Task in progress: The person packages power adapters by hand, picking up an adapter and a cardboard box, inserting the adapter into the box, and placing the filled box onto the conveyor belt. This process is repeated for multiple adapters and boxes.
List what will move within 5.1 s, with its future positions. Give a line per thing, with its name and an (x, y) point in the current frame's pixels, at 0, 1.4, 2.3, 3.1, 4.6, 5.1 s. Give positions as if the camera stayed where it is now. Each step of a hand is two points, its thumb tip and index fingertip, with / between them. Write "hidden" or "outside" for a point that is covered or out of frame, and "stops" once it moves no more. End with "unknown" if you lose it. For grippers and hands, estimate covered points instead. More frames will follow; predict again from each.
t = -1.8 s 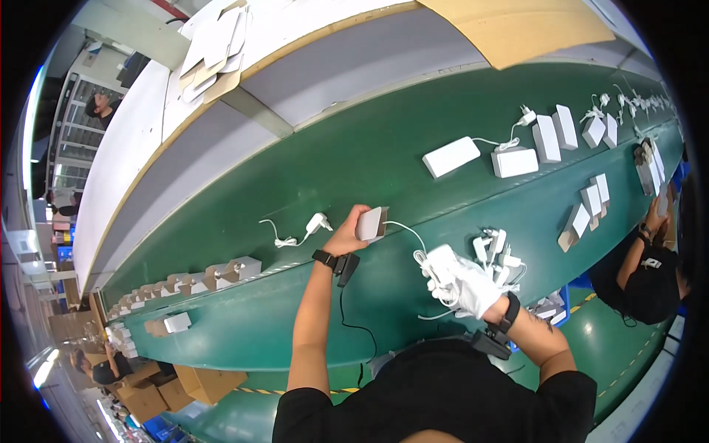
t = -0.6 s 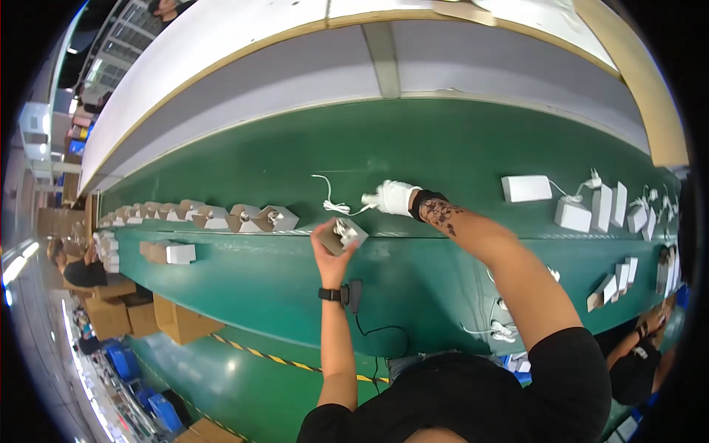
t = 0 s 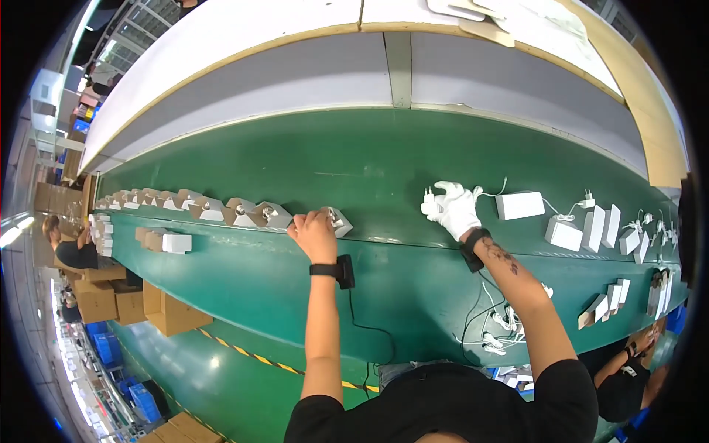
small white cardboard box: (337, 223) (359, 221) stops
white power adapter: (335, 220) (319, 217) (319, 217) hidden hidden hidden
small white cardboard box: (520, 205) (475, 196) (456, 252) (449, 300) (395, 200) (395, 200)
white power adapter: (431, 204) (518, 272) (497, 282) (456, 301) (400, 196) (400, 196)
small white cardboard box: (564, 234) (564, 234) (564, 234) (564, 234) (564, 234) (459, 203)
white power adapter: hidden hidden hidden hidden (538, 288) (618, 290)
left hand: (328, 221)/(320, 211) (476, 216)/(459, 188) (447, 277)/(462, 234) (440, 323)/(446, 290) (486, 250)/(498, 247) (450, 225)/(451, 197)
right hand: (433, 207)/(440, 198) (502, 279)/(505, 264) (497, 289)/(484, 272) (445, 304)/(446, 301) (476, 292)/(475, 281) (552, 308)/(521, 296)

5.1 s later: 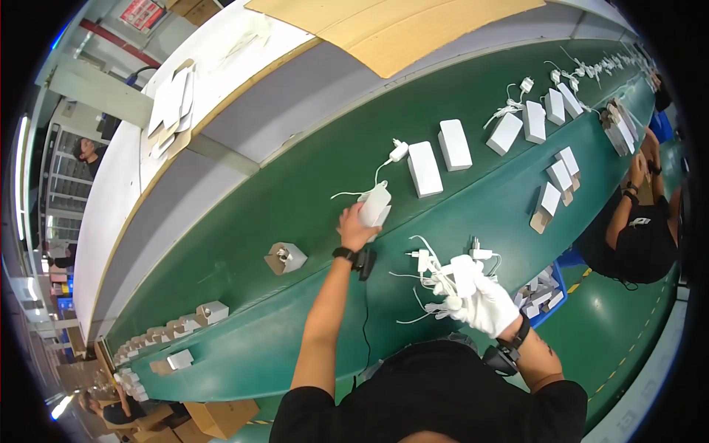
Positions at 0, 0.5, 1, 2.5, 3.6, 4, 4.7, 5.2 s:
small white cardboard box: (374, 206) (392, 315) (380, 294) (273, 293) stops
white power adapter: (463, 274) (420, 312) (395, 286) (268, 281) stops
small white cardboard box: (424, 168) (424, 168) (424, 168) (424, 168) (428, 289) (404, 261) (319, 269) (319, 269)
white power adapter: (399, 151) (399, 151) (399, 151) (425, 275) (449, 286) (412, 255) (319, 267) (319, 267)
white power adapter: hidden hidden hidden hidden hidden hidden (418, 251) (424, 273)
left hand: (375, 231)/(363, 207) (390, 302)/(393, 257) (388, 290)/(377, 259) (401, 247)/(420, 241) (406, 281)/(410, 239) (407, 266)/(395, 229) (326, 249)/(302, 241) (385, 248)/(400, 241)
right hand: (480, 268)/(445, 272) (415, 291)/(407, 285) (394, 281)/(392, 270) (392, 281)/(392, 264) (423, 272)/(427, 258) (404, 253)/(404, 247) (417, 261)/(430, 239) (428, 272)/(425, 251)

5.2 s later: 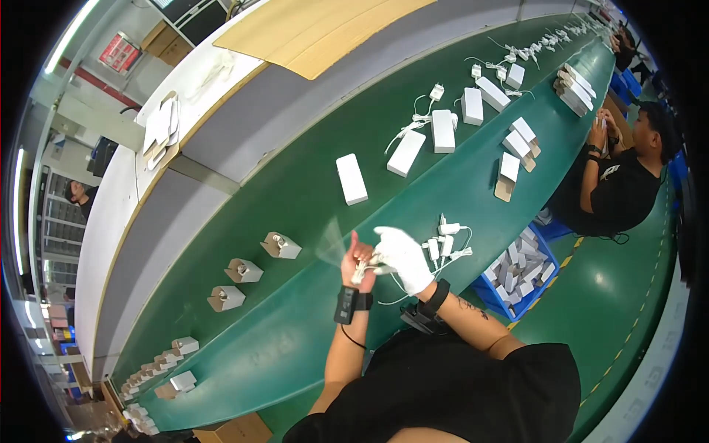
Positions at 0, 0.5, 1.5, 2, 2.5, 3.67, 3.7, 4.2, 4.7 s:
small white cardboard box: (351, 179) (351, 179) (351, 179) (351, 179) (351, 179) (356, 249) (357, 248) (332, 231) (262, 259)
white power adapter: (382, 257) (382, 257) (388, 267) (370, 271) (386, 241) (369, 243) (369, 242) (333, 231) (260, 256)
left hand: (345, 242)/(357, 234) (374, 240)/(380, 233) (361, 254)/(379, 242) (351, 250)/(365, 241) (371, 229)/(383, 221) (372, 278)/(365, 237) (373, 276)/(364, 236) (343, 246)/(321, 224) (319, 265)/(291, 255)
right hand: (382, 252)/(377, 235) (380, 271)/(377, 255) (378, 294)/(375, 271) (366, 283)/(360, 264) (383, 253)/(380, 245) (373, 253)/(373, 245) (373, 250)/(373, 242) (404, 237)/(412, 231) (428, 262)/(436, 258)

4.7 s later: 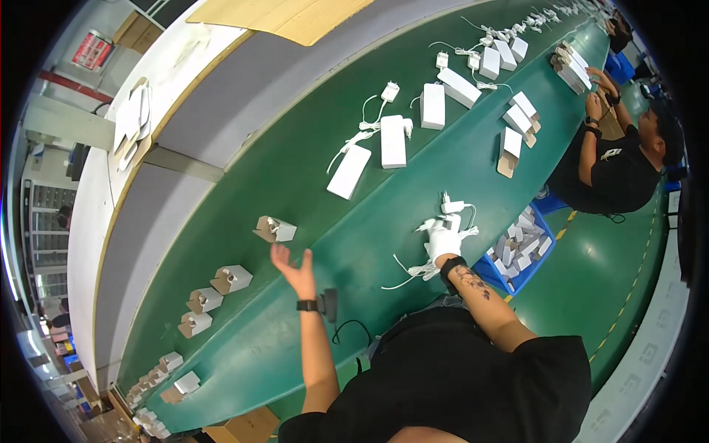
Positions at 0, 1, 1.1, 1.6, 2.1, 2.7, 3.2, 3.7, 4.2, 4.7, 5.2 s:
small white cardboard box: (349, 171) (349, 171) (349, 171) (329, 191) (340, 237) (370, 239) (280, 242) (269, 257) stops
white power adapter: (448, 225) (390, 220) (391, 225) (397, 236) (404, 232) (375, 229) (275, 242) (269, 255) stops
small white cardboard box: (392, 142) (392, 142) (392, 142) (392, 142) (392, 142) (392, 142) (392, 142) (392, 142) (300, 190) (286, 230) (286, 230)
white power adapter: (408, 126) (408, 126) (408, 126) (408, 126) (408, 126) (408, 126) (408, 126) (408, 126) (408, 126) (287, 214) (335, 346)
white box with open brown flap: (510, 150) (510, 150) (510, 150) (510, 150) (510, 150) (510, 150) (510, 150) (492, 158) (458, 200) (470, 242) (470, 242)
white box with open brown flap: (518, 121) (518, 121) (518, 121) (518, 121) (518, 121) (518, 121) (504, 98) (492, 122) (487, 134) (476, 156) (446, 208)
white box with open brown flap: (524, 106) (524, 106) (524, 106) (524, 106) (524, 106) (524, 106) (510, 84) (504, 108) (466, 148) stops
left hand: (309, 253)/(277, 246) (325, 218)/(356, 198) (350, 209)/(372, 193) (355, 205)/(348, 197) (349, 253)/(337, 214) (387, 264)/(367, 224) (297, 236)/(275, 229) (296, 240)/(254, 245) (324, 218)/(291, 206) (340, 286)/(328, 274) (346, 234)/(363, 217)
right hand: (424, 240)/(432, 235) (382, 229)/(382, 221) (382, 229)/(382, 222) (401, 236)/(387, 229) (408, 226)/(386, 241) (386, 246)/(384, 237) (489, 101)/(500, 89) (487, 126)/(490, 119) (408, 149)/(391, 145) (331, 193)/(319, 186) (385, 260)/(368, 242)

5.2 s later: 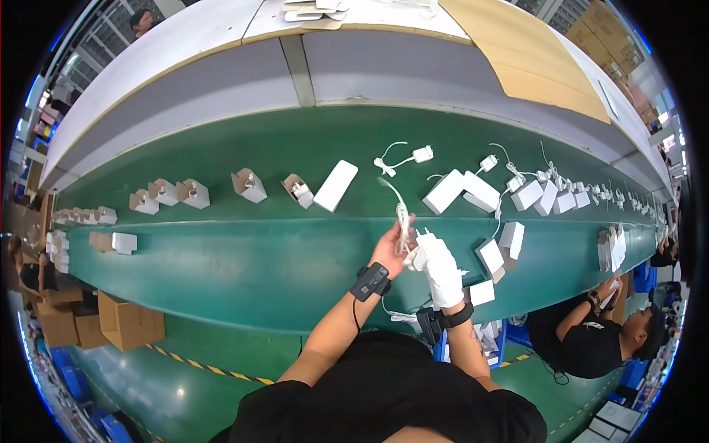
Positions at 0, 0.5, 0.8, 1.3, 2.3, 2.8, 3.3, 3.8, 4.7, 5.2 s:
small white cardboard box: (336, 185) (346, 181) (358, 201) (374, 250) (299, 152) stops
white power adapter: (419, 253) (419, 226) (443, 236) (393, 248) (299, 147) stops
small white cardboard box: (443, 192) (443, 192) (443, 192) (443, 192) (443, 192) (443, 192) (443, 192) (362, 203) (389, 211) (336, 148)
white power adapter: (422, 154) (422, 154) (422, 154) (422, 154) (402, 170) (427, 226) (396, 213) (465, 209) (409, 201) (339, 145)
white power adapter: (487, 163) (487, 163) (487, 163) (487, 163) (487, 163) (487, 163) (487, 163) (487, 163) (487, 163) (428, 169)
left hand: (391, 221)/(411, 220) (356, 199)/(338, 181) (357, 216)/(353, 187) (377, 273)/(388, 235) (365, 225)/(344, 208) (383, 202)/(391, 199) (380, 221)/(380, 209) (362, 215)/(359, 188) (375, 247)/(381, 215) (319, 209)/(301, 185)
right hand: (422, 253)/(416, 233) (420, 233)/(415, 222) (452, 245)/(429, 249) (394, 265)/(393, 253) (410, 174)/(409, 165) (432, 217)/(426, 213) (382, 227)/(385, 219) (438, 240)/(443, 222) (379, 234)/(379, 226) (423, 164)/(427, 165)

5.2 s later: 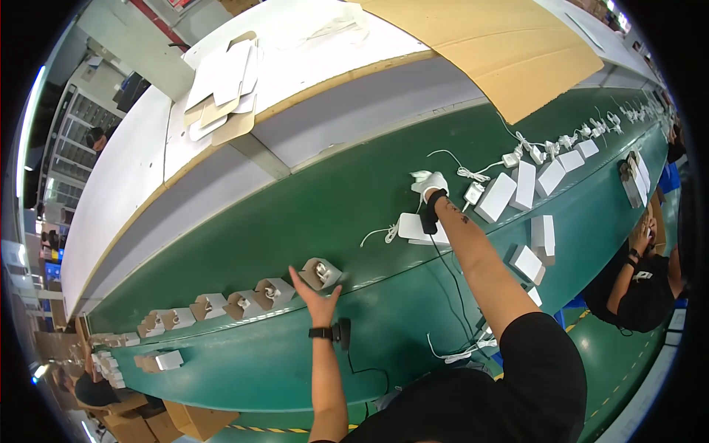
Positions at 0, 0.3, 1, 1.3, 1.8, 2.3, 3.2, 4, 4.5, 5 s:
small white cardboard box: (419, 228) (419, 228) (419, 228) (398, 241) (371, 231) (427, 305) (387, 299) (355, 282) stops
white power adapter: (422, 181) (389, 179) (444, 309) (485, 279) (508, 272) (505, 347) (397, 300) (355, 281) stops
white power adapter: (474, 193) (474, 193) (474, 193) (474, 193) (474, 193) (474, 193) (474, 193) (403, 214) (481, 280) (518, 281)
small white cardboard box: (495, 197) (495, 197) (495, 197) (495, 197) (495, 197) (495, 197) (495, 197) (495, 197) (495, 197) (419, 214)
left hand: (332, 285)/(304, 271) (369, 292)/(371, 278) (390, 247)/(399, 232) (386, 229)/(394, 238) (372, 248)/(351, 222) (388, 296)/(394, 254) (388, 298)/(375, 267) (353, 302)/(358, 290) (400, 248)/(409, 234) (394, 233)/(383, 203)
right hand: (416, 184)/(420, 182) (382, 181)/(375, 174) (406, 290)/(403, 273) (452, 283)/(448, 269) (468, 286)/(460, 272) (412, 289)/(410, 279) (389, 277)/(393, 272) (387, 215)/(379, 206) (405, 283)/(409, 263) (479, 288)/(461, 275)

